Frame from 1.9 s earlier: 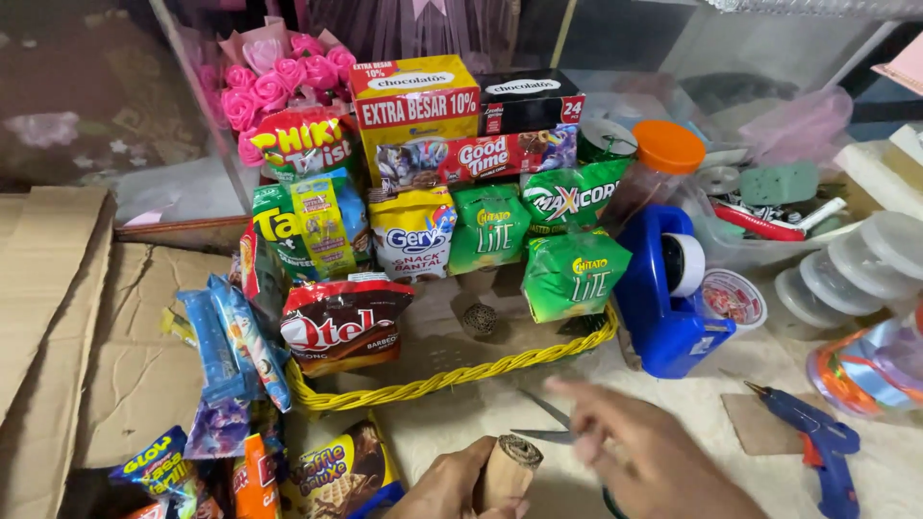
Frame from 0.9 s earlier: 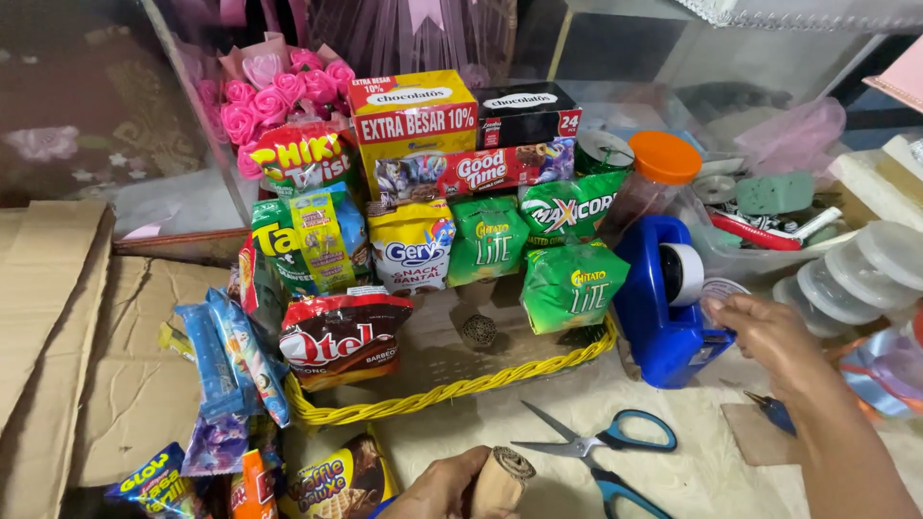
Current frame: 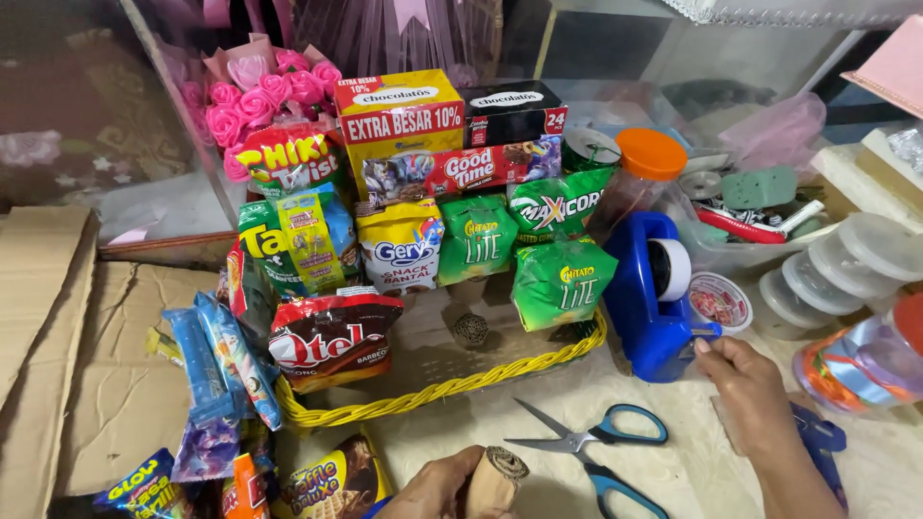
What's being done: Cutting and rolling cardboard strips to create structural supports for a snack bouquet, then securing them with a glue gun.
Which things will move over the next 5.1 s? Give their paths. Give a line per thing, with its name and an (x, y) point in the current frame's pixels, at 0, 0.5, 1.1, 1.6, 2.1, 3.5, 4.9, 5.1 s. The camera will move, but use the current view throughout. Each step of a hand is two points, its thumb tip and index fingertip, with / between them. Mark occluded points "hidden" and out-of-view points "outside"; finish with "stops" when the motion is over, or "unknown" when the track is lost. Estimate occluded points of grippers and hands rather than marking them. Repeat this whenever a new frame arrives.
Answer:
rolled cardboard tube: (495, 483) (495, 483) (483, 459) (465, 444) (462, 436) (469, 431) (483, 462) (484, 460)
left hand: (517, 509)/(517, 467) (521, 507)/(521, 477) (496, 486)/(502, 468) (481, 468)/(478, 436) (480, 460)/(463, 413) (485, 452)/(463, 407) (494, 477)/(504, 461) (497, 474)/(509, 460)
right hand: (697, 345)/(710, 369) (698, 346)/(716, 378) (615, 417)/(619, 430) (490, 462)/(510, 464) (490, 446)/(502, 446) (487, 429)/(514, 425) (681, 347)/(671, 338) (708, 309)/(712, 329)

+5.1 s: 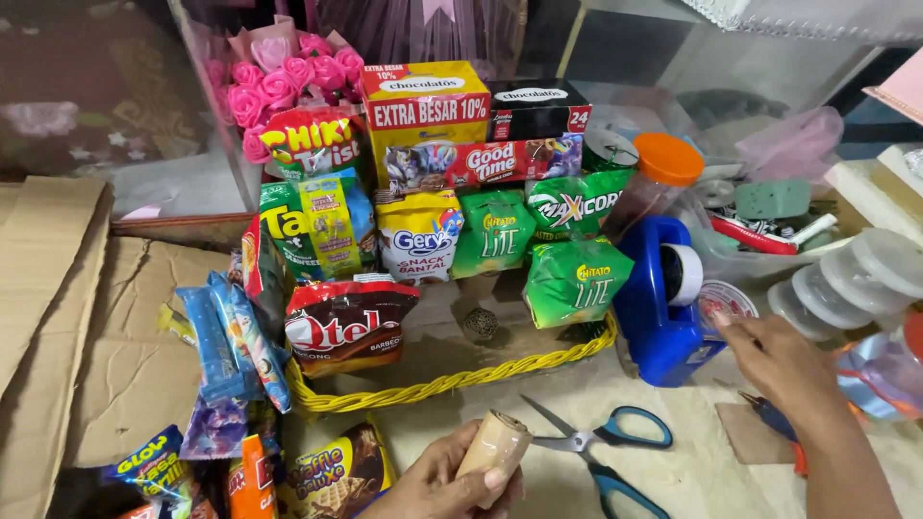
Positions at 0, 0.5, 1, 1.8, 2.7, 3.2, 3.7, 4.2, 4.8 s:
rolled cardboard tube: (493, 451) (494, 451) (490, 448) (492, 450) (481, 428) (489, 427) (483, 425) stops
left hand: (507, 466)/(517, 453) (504, 469)/(519, 449) (500, 465)/(518, 436) (504, 469)/(518, 442) (495, 452)/(494, 431) (504, 458)/(498, 390) (504, 466)/(490, 377) (500, 460)/(482, 370) (494, 442)/(471, 379)
right hand: (719, 314)/(720, 335) (709, 322)/(712, 320) (725, 350)/(720, 351) (705, 352)/(716, 377) (682, 385)/(689, 402) (524, 474)/(537, 485) (503, 453)/(519, 471) (514, 450)/(522, 451) (505, 452)/(520, 452)

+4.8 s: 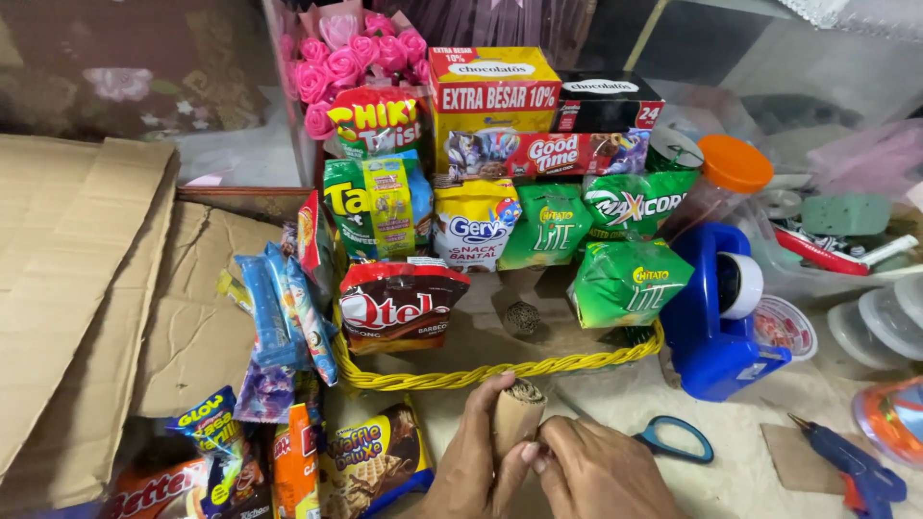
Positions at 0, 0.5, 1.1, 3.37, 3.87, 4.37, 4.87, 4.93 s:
rolled cardboard tube: (518, 417) (550, 464) (523, 475) (555, 466) (563, 375) (484, 329) (486, 326) (486, 320)
left hand: (528, 442)/(508, 375) (546, 489)/(545, 419) (518, 488)/(523, 449) (533, 461)/(510, 428) (545, 460)/(518, 401) (553, 467)/(547, 421) (549, 472)/(553, 428) (548, 472)/(552, 428)
right hand: (536, 452)/(551, 454) (530, 492)/(554, 495) (538, 509)/(553, 494) (558, 477)/(543, 432) (573, 415)/(577, 354) (510, 343)/(475, 317) (516, 346)/(479, 309) (516, 337)/(482, 295)

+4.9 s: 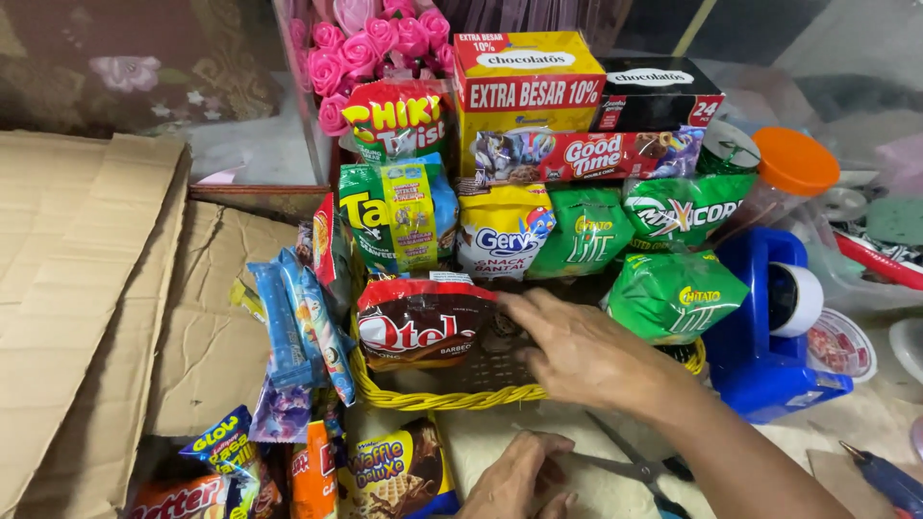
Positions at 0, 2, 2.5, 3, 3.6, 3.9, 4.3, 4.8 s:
blue-handled scissors: (646, 471) (646, 471) (643, 467) (629, 470) (581, 430) (599, 447) stops
yellow Waffle Deluxe packet: (395, 470) (395, 470) (395, 470) (419, 466) (443, 468) (492, 491) (480, 461) (477, 457)
left hand: (563, 492)/(569, 445) (649, 479)/(636, 415) unknown
right hand: (532, 351)/(497, 303) (645, 492)/(653, 442) (644, 469)/(643, 433) (620, 473)/(626, 445) (585, 451)/(569, 410) (516, 503)/(489, 436) (519, 467)/(503, 414) (515, 466)/(503, 423)

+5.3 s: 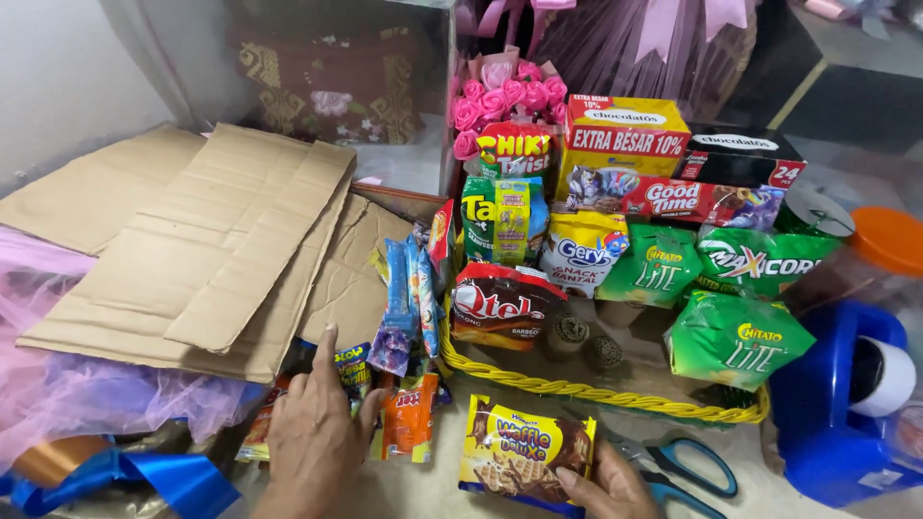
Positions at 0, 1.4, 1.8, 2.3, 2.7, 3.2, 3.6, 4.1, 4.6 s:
yellow Waffle Deluxe packet: (526, 454) (522, 458) (524, 459) (519, 459) (519, 462) (520, 456) (553, 443) (642, 328) (622, 320)
blue Glow vanilla snack packet: (353, 372) (370, 291) stops
orange Better biscuit packet: (408, 417) (408, 417) (426, 400) (409, 391) (386, 404) (418, 423) (411, 400) stops
left hand: (381, 394)/(327, 329) (397, 367)/(375, 345) (449, 406)/(417, 397) (418, 408)/(407, 375) (375, 389)/(383, 342) (405, 401)/(417, 370) (507, 445)/(504, 375) (585, 327)/(597, 266) (577, 305)/(575, 277)
right hand: (558, 470)/(555, 433) (555, 466)/(552, 436) (555, 464)/(550, 436) (553, 471)/(542, 436) (552, 474)/(546, 432) (556, 471)/(556, 427) (593, 468)/(591, 412) (686, 345)/(690, 310) (661, 328)/(665, 307)

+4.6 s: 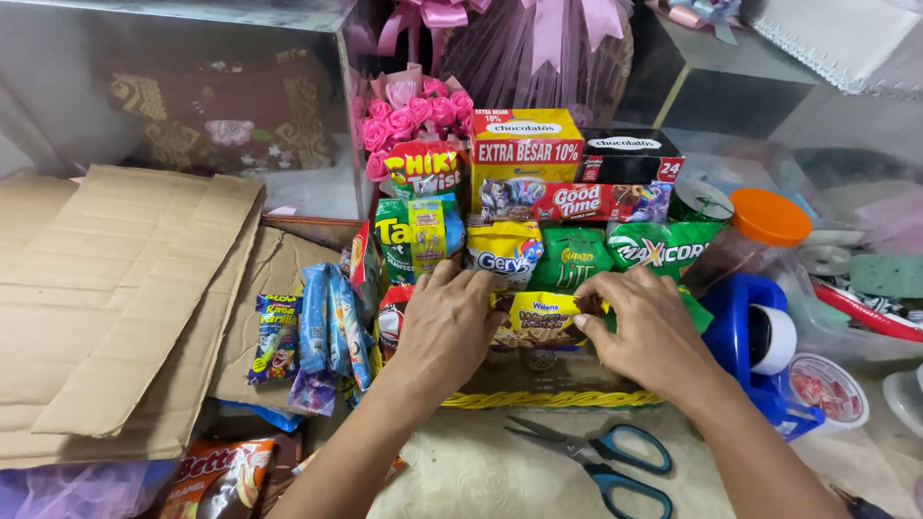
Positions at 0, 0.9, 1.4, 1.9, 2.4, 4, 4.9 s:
yellow Waffle Deluxe packet: (544, 321) (536, 438) (463, 495) (463, 495) (463, 495) (463, 495) (453, 508)
long cardboard strip: (159, 306) (159, 306) (159, 306) (159, 306) (159, 306) hidden (193, 314)
left hand: (499, 314)/(493, 286) (493, 424)/(483, 382) (422, 486)/(420, 454) (415, 484)/(422, 451) (417, 474)/(424, 446) unknown
right hand: (578, 323)/(580, 303) (589, 432)/(579, 406) (545, 361)/(549, 337) (542, 364)/(554, 363) (549, 360)/(558, 363) (569, 395)/(562, 350) outside/(457, 476)

